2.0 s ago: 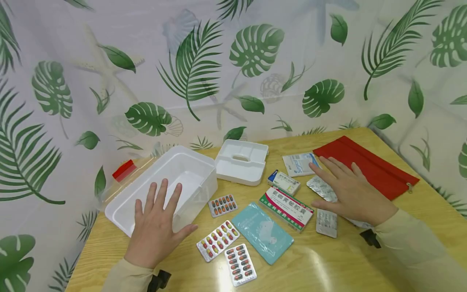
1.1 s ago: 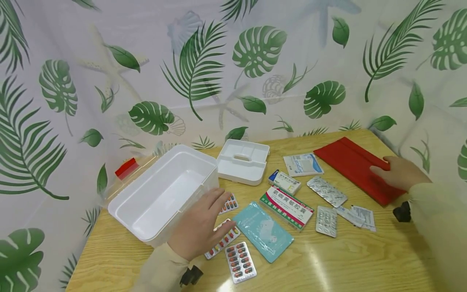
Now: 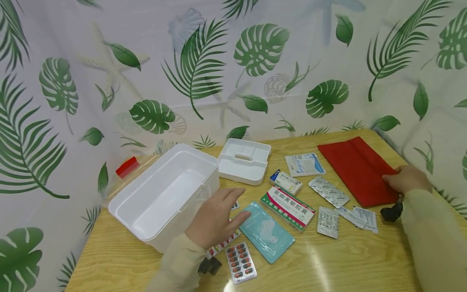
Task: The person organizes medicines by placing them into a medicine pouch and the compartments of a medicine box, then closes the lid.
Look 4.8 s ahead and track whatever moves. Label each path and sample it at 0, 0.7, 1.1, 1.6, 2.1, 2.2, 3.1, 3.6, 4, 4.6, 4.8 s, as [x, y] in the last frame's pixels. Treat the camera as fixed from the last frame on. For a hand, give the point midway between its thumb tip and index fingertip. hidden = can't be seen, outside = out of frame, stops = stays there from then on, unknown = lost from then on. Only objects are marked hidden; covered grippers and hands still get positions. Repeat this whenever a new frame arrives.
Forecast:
red zippered pouch: [360, 170] [333, 148] [304, 147] [263, 161] [246, 160] [245, 160] [231, 154] [273, 153] [287, 160] [263, 172] [261, 172]
left hand: [254, 196] [257, 177] [254, 171] [257, 171] [244, 168] [242, 167] [255, 175] [221, 162] [242, 174] [270, 188] [269, 189]
right hand: [383, 172] [360, 146] [332, 146] [301, 157] [299, 156] [299, 155] [282, 161] [318, 146] [313, 159] [270, 190] [269, 189]

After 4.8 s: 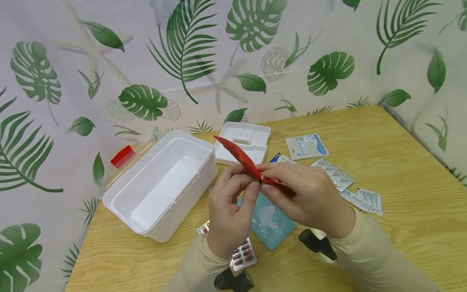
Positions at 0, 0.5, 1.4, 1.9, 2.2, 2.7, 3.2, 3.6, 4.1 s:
red zippered pouch: [248, 165] [247, 165] [238, 173] [242, 176] [248, 178] [253, 174] [258, 170] [265, 164] [271, 157]
left hand: [265, 178] [269, 180] [261, 184] [257, 186] [251, 182] [246, 179] [244, 177] [234, 172] [215, 165]
right hand: [264, 179] [266, 179] [268, 180] [272, 175] [277, 164] [286, 156] [294, 148] [304, 137] [319, 129]

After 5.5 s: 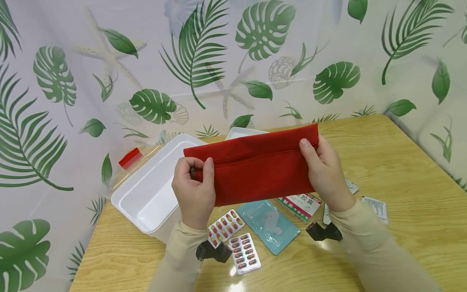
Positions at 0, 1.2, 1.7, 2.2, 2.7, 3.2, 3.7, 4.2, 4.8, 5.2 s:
red zippered pouch: [255, 166] [254, 170] [263, 170] [257, 167] [256, 166] [249, 165] [239, 172] [248, 171] [246, 174] [257, 168]
left hand: [217, 160] [221, 166] [226, 167] [222, 166] [226, 160] [225, 160] [204, 156] [217, 157] [221, 161] [233, 170]
right hand: [299, 141] [291, 153] [304, 153] [292, 147] [291, 153] [266, 165] [263, 178] [265, 173] [274, 159] [290, 144]

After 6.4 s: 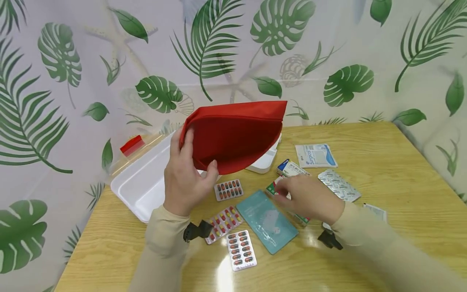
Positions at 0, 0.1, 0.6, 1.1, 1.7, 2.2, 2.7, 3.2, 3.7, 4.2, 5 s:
red zippered pouch: [233, 135] [233, 135] [237, 139] [236, 138] [237, 139] [238, 136] [251, 148] stops
teal flat packet: [267, 221] [267, 221] [266, 222] [268, 222] [270, 215] [312, 159] [275, 171] [259, 161] [257, 161] [257, 164] [253, 155]
left hand: [214, 144] [215, 143] [218, 144] [218, 144] [216, 143] [219, 141] [231, 148] [228, 151] [230, 150] [231, 150] [233, 152]
right hand: [278, 192] [281, 208] [279, 220] [283, 223] [284, 203] [330, 158] [306, 151] [279, 151] [283, 158] [276, 161] [267, 161]

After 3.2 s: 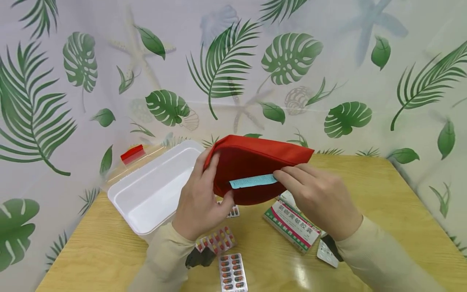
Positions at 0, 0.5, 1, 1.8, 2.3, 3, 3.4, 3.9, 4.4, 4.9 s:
red zippered pouch: [254, 168] [256, 168] [256, 166] [257, 169] [257, 167] [246, 158] stops
teal flat packet: [261, 180] [259, 180] [258, 183] [256, 174] [251, 176] [251, 169] stops
blister pack of red-yellow capsules: [215, 243] [215, 243] [215, 243] [215, 243] [215, 243] [215, 243] [215, 243] [217, 242] [222, 234] [237, 229]
left hand: [233, 168] [235, 168] [236, 168] [238, 170] [234, 169] [222, 161] stops
right hand: [283, 173] [285, 179] [278, 182] [269, 181] [257, 189] [254, 224] [238, 229] [234, 230] [240, 227] [255, 216]

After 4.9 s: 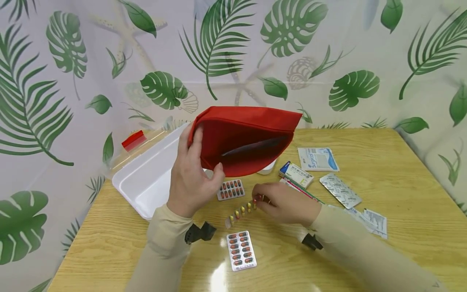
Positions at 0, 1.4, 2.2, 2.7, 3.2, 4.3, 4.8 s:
red zippered pouch: [245, 140] [251, 143] [251, 148] [251, 150] [247, 148] stops
teal flat packet: [252, 148] [252, 152] [242, 159] [240, 161] [241, 160] [247, 153] [249, 156]
blister pack of red-yellow capsules: [243, 211] [257, 159] hidden hidden hidden [253, 158] [257, 160]
left hand: [221, 143] [229, 146] [232, 149] [229, 148] [225, 146] stops
right hand: [260, 198] [278, 156] [270, 170] [267, 168] [268, 167] [249, 229] [243, 234]

